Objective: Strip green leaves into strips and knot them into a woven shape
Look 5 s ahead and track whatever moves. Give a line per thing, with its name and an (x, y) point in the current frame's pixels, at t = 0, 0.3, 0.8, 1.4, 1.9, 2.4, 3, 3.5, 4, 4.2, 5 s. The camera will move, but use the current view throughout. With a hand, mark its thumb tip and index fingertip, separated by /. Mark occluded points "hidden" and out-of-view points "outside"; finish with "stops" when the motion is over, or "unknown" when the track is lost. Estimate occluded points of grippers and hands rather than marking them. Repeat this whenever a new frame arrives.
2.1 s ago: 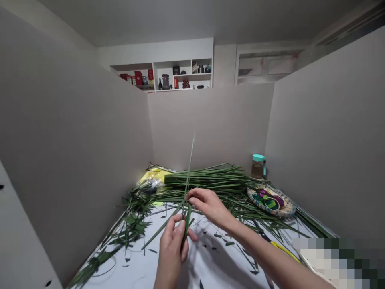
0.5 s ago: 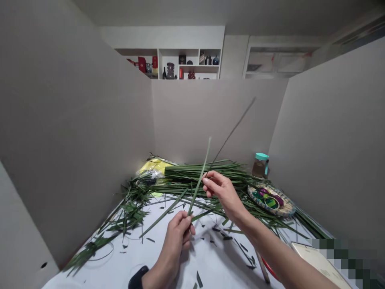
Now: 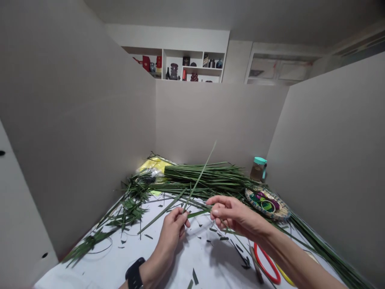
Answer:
split green leaf being woven: (186, 206) (181, 204) (177, 202) (181, 202) (176, 198) (180, 201) (181, 201) (189, 205) (182, 202) (188, 202) (187, 202)
left hand: (189, 209)/(189, 216) (184, 204)/(185, 208) (181, 201)/(183, 205) (184, 204)/(185, 209) (180, 199)/(182, 202) (183, 204)/(184, 209) (185, 205)/(186, 210) (191, 208)/(190, 219) (186, 206)/(186, 212) stops
right hand: (212, 212)/(209, 206) (216, 218)/(214, 229) (223, 228)/(207, 220) (228, 183)/(227, 186) (227, 228)/(232, 239) (215, 200)/(215, 207) (232, 198)/(230, 198) (220, 170)/(221, 175) (218, 210)/(230, 215) (212, 174)/(215, 173) (212, 165)/(215, 170)

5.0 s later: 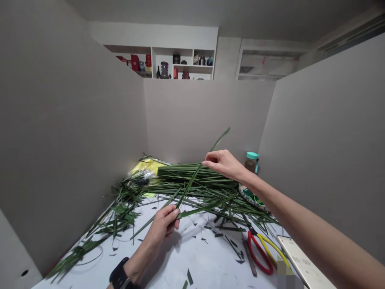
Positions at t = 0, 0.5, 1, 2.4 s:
split green leaf being woven: (179, 203) (164, 198) (158, 199) (180, 208)
left hand: (181, 207)/(181, 215) (167, 199)/(168, 199) (164, 197)/(161, 209) (179, 209)/(181, 205)
right hand: (202, 164)/(206, 168) (208, 181)/(211, 191) (162, 225)/(166, 236) (192, 185)/(189, 191)

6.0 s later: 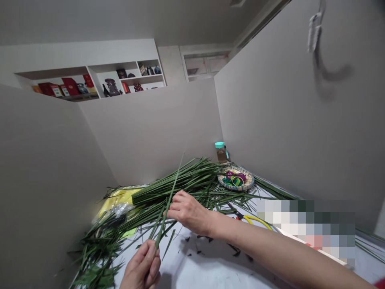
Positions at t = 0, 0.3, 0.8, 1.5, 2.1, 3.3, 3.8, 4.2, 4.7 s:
split green leaf being woven: (159, 234) (160, 236) (159, 236) (148, 239) (141, 243) (153, 246) (145, 240) (153, 236) (138, 242)
left hand: (157, 241)/(152, 252) (158, 240)/(153, 258) (155, 238)/(152, 257) (150, 238)/(150, 250) (146, 241)/(144, 249) (156, 243)/(157, 253) (147, 243)/(147, 251) (151, 242)/(151, 256) (139, 239)/(147, 254)
right hand: (169, 216)/(173, 220) (171, 213)/(174, 214) (175, 205)/(177, 203) (162, 209)/(163, 206) (168, 232)/(171, 234) (155, 247)/(156, 244) (166, 203)/(164, 214) (174, 183)/(176, 191) (179, 204)/(176, 209)

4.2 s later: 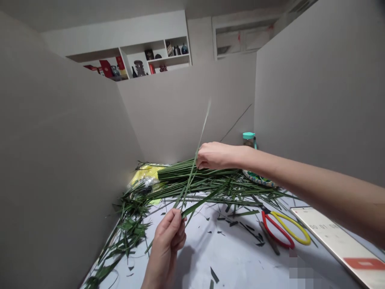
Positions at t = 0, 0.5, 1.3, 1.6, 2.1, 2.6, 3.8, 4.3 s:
split green leaf being woven: (182, 206) (170, 208) (178, 206) (183, 208) (183, 208) (183, 207) (179, 204) (176, 204)
left hand: (182, 210)/(180, 221) (171, 206)/(176, 219) (184, 209)/(184, 226) (187, 211)/(187, 229) (188, 211)/(187, 229) (187, 210)/(186, 227) (183, 208)/(180, 223) (182, 207)/(178, 223)
right hand: (203, 163)/(204, 171) (209, 183)/(204, 187) (195, 199)/(198, 204) (193, 199)/(198, 201) (195, 196)/(202, 198) (197, 191)/(202, 194) (197, 193)/(204, 201) (193, 189)/(197, 195)

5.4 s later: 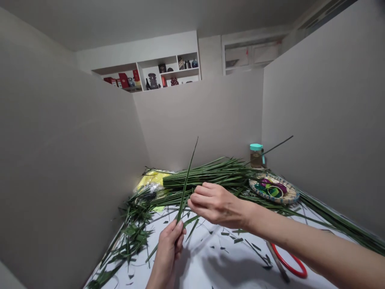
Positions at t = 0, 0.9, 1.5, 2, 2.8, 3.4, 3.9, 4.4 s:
right hand: (192, 204)/(191, 207) (198, 210)/(197, 215) (190, 217)/(195, 224) (190, 220)/(189, 216) (186, 224)/(189, 219) (192, 219)/(192, 212) (197, 211)/(197, 204) (199, 200)/(202, 197)

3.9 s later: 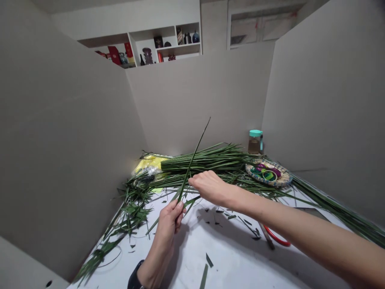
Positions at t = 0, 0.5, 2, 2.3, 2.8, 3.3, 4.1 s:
split green leaf being woven: (180, 197) (177, 196) (186, 199) (189, 204) (191, 205) (192, 208) (193, 211)
left hand: (183, 198)/(183, 211) (181, 197)/(181, 210) (191, 202)/(196, 206) (193, 203)/(195, 217) (193, 204)/(201, 216) (200, 213)/(202, 204) (201, 213)/(204, 206)
right hand: (194, 192)/(194, 186) (197, 181)/(199, 179) (181, 193)/(187, 196) (184, 197)/(189, 200) (189, 200)/(194, 204) (191, 201)/(195, 205) (188, 202)/(194, 208)

